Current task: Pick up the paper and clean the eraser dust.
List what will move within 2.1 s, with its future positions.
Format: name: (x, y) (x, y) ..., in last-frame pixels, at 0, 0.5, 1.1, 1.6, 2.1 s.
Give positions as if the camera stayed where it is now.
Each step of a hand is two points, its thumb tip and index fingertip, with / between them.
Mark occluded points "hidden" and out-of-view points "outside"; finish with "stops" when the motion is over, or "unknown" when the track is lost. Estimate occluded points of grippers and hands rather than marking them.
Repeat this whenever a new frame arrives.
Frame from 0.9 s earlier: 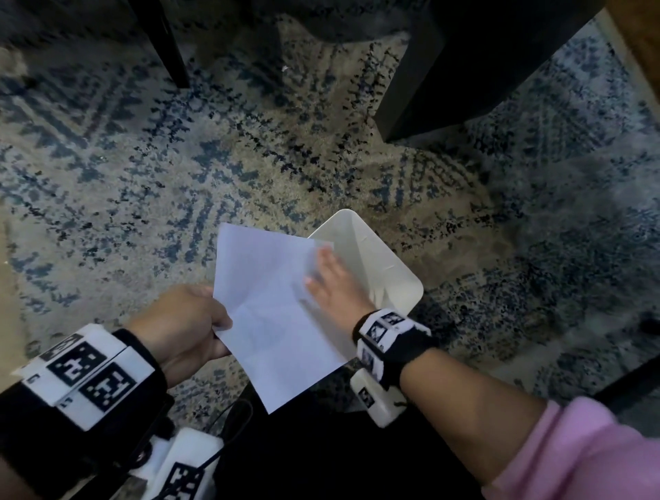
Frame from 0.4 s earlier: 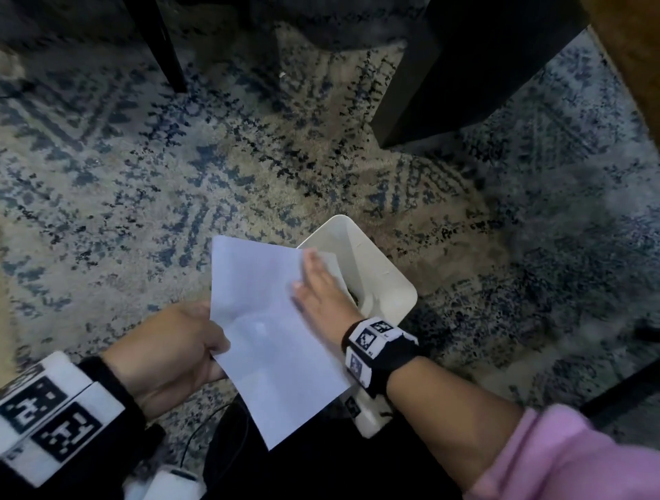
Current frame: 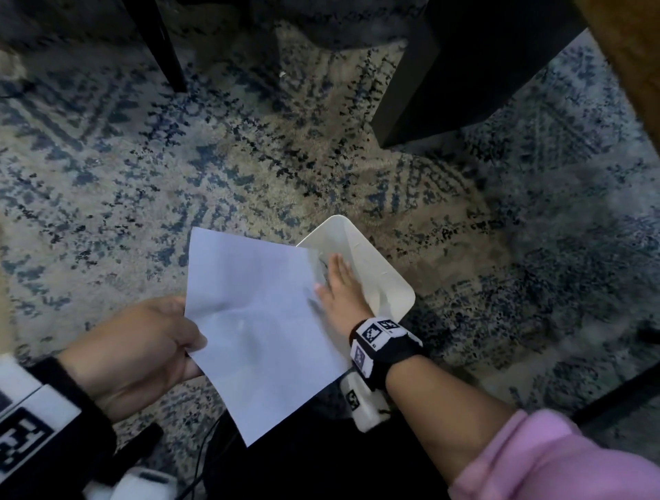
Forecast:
white sheet of paper: (264, 325) (279, 312) (286, 296) (278, 295) (268, 290)
left hand: (209, 340)/(249, 308) (233, 334)/(272, 299) (233, 318)/(269, 288) (217, 309)/(252, 283) (194, 306)/(228, 281)
right hand: (314, 284)/(328, 256) (248, 284)/(261, 238) (278, 320)/(281, 282) (313, 312)/(319, 291) (350, 317)/(354, 301)

